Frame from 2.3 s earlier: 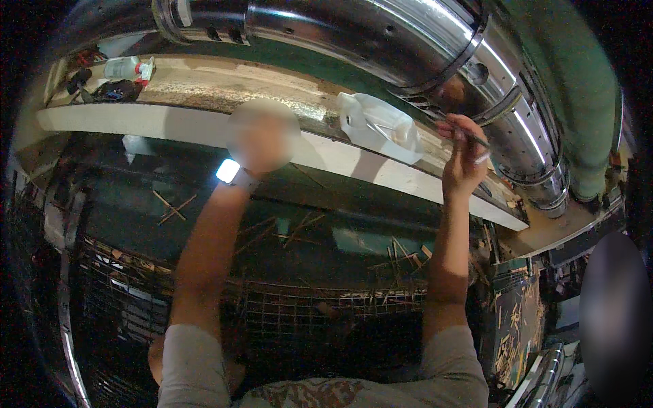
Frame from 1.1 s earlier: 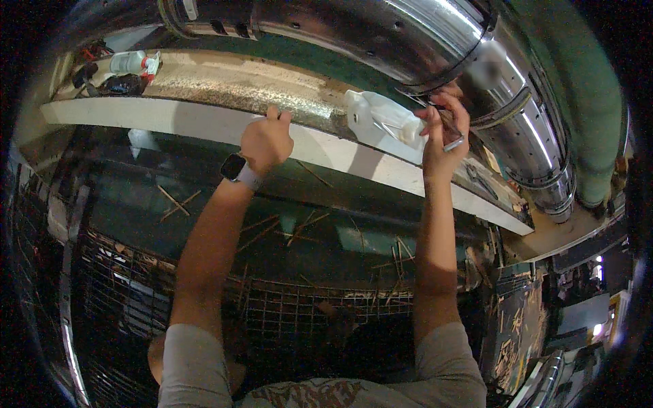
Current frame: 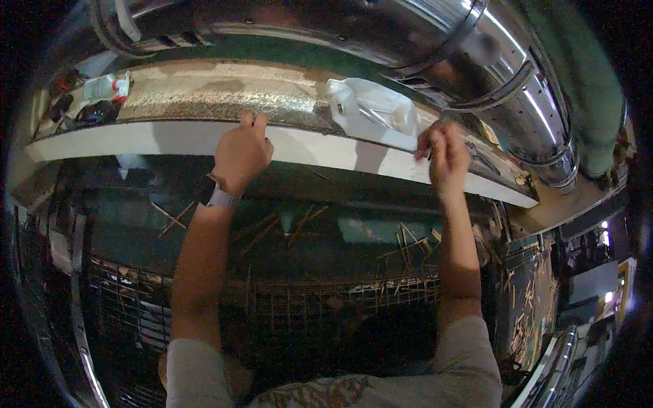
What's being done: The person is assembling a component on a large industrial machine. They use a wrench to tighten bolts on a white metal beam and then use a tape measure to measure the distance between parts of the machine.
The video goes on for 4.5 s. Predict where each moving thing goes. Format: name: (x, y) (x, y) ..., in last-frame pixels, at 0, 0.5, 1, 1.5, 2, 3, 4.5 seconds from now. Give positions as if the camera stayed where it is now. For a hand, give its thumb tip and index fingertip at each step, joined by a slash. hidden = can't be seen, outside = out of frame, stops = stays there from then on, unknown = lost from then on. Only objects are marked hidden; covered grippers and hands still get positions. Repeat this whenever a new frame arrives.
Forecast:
silver L-shaped hex key: (436, 138) (437, 112) (456, 113) (395, 119) (348, 135) (443, 113) (425, 123)
right hand: (432, 130)/(425, 137) (440, 118)/(438, 122) (446, 108)/(460, 121) (414, 113)/(372, 127) (348, 141)/(331, 160) (445, 116)/(447, 125) (441, 120)/(414, 136)

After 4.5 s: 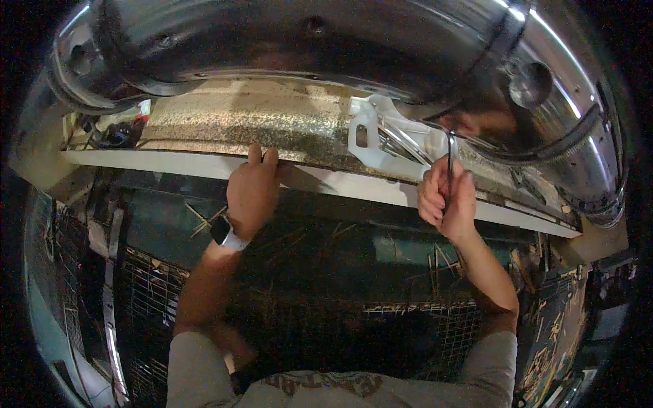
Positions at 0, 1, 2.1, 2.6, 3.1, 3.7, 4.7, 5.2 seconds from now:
silver L-shaped hex key: (450, 167) (455, 145) (392, 173) (447, 154) (444, 154) (424, 162) (402, 177) (382, 189)
left hand: (280, 171)/(269, 164) (282, 166)/(269, 156) (283, 167)/(271, 160) (287, 168)/(271, 155) (251, 167)/(235, 155) (230, 155)/(217, 147) (230, 168)/(224, 150) (240, 156)/(227, 150)
right hand: (471, 165)/(437, 181) (456, 154)/(458, 156) (385, 187)/(372, 188) (448, 165)/(444, 171) (448, 168)/(445, 172) (429, 167)/(417, 179) (435, 174)/(388, 153) (371, 201)/(367, 203)

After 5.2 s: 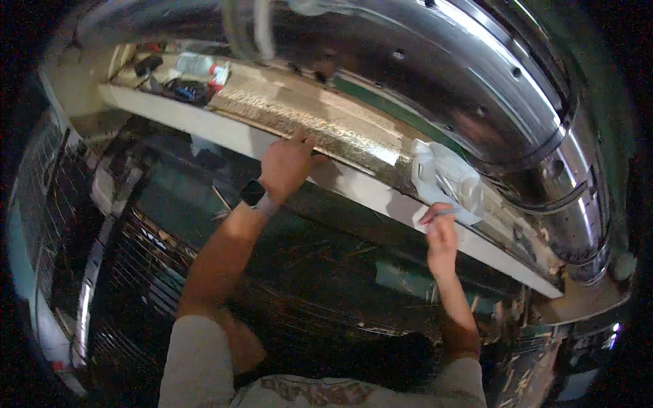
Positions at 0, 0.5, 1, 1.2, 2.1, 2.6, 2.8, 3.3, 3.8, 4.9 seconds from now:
silver L-shaped hex key: (439, 214) (372, 85) (351, 80) (367, 77) (341, 79) (348, 75) (339, 72) (325, 88) (312, 65) (373, 107)
right hand: (430, 222)/(425, 223) (356, 93)/(347, 81) (343, 83)/(340, 76) (350, 75)/(356, 72) (335, 91)/(331, 69) (338, 79)/(338, 69) (327, 75)/(322, 62) (305, 73)/(315, 56) (313, 70)/(307, 60) (366, 110)/(374, 118)

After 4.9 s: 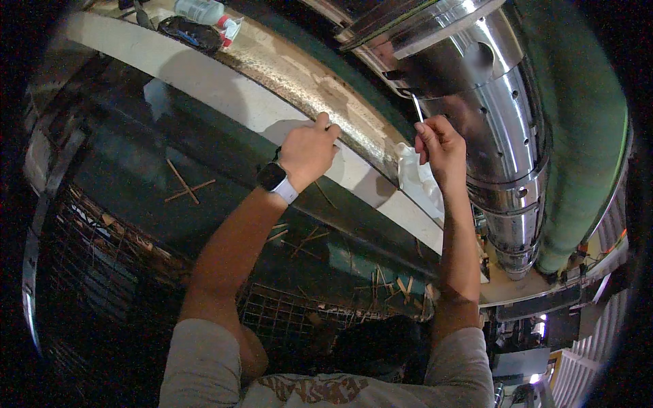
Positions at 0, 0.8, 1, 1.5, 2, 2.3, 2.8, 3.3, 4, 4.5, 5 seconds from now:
silver L-shaped hex key: (422, 124) (400, 131) (410, 131) (372, 90) (360, 139) (416, 131) (421, 118) (409, 126) (406, 125) (422, 122) (417, 123)
right hand: (418, 126)/(418, 132) (394, 125)/(394, 136) (408, 121)/(400, 136) (381, 79)/(351, 90) (360, 143)/(348, 144) (419, 138)/(409, 150) (424, 121)/(416, 138) (410, 122)/(395, 135) (406, 124)/(390, 140) (421, 119)/(413, 139) (419, 120)/(408, 140)

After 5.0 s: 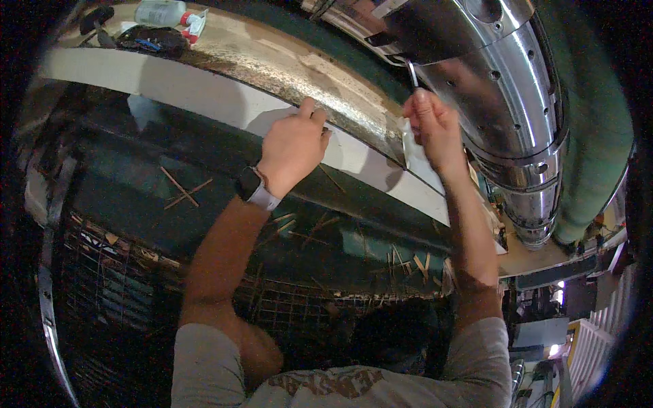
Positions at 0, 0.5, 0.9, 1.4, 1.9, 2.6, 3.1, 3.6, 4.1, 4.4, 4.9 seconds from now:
silver L-shaped hex key: (418, 96) (401, 101) (369, 102) (358, 100) (410, 102) (400, 105) (398, 106) (390, 107) (403, 81) (408, 79) (381, 99)
left hand: (329, 135)/(320, 121) (333, 140)/(324, 124) (339, 153)/(332, 138) (284, 122)/(275, 111) (285, 109)/(269, 92) (282, 109)/(264, 92) (289, 112)/(267, 94) stops
right hand: (419, 92)/(409, 117) (413, 94)/(388, 110) (396, 84)/(356, 84) (337, 81)/(312, 100) (414, 101)/(399, 119) (401, 102)/(389, 122) (411, 100)/(392, 131) (397, 107)/(377, 118) (407, 86)/(399, 97) (410, 83)/(402, 96) (382, 98)/(367, 103)

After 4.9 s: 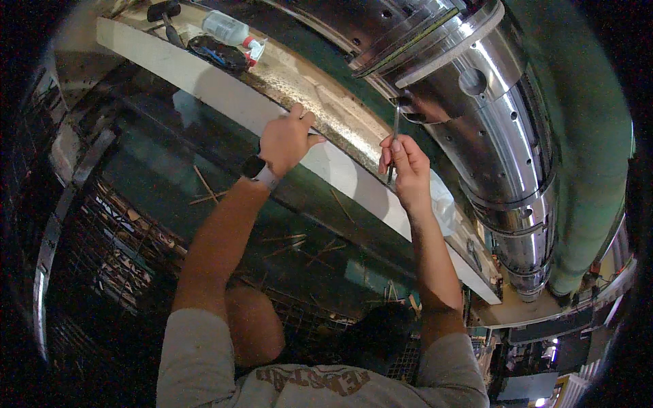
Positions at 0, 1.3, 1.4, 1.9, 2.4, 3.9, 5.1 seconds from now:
silver L-shaped hex key: (394, 143) (433, 122) (445, 150) (418, 134) (418, 133) (364, 130) (417, 147)
left hand: (320, 139)/(308, 124) (321, 141)/(309, 120) (320, 141)/(308, 121) (321, 140)/(310, 120) (321, 140)/(310, 121) (306, 139)/(304, 132) (316, 139)/(306, 123)
right hand: (394, 142)/(382, 145) (422, 113)/(430, 110) (423, 133)/(426, 129) (418, 144)/(421, 141) (420, 140)/(422, 137) (377, 111)/(347, 120) (418, 142)/(410, 156)

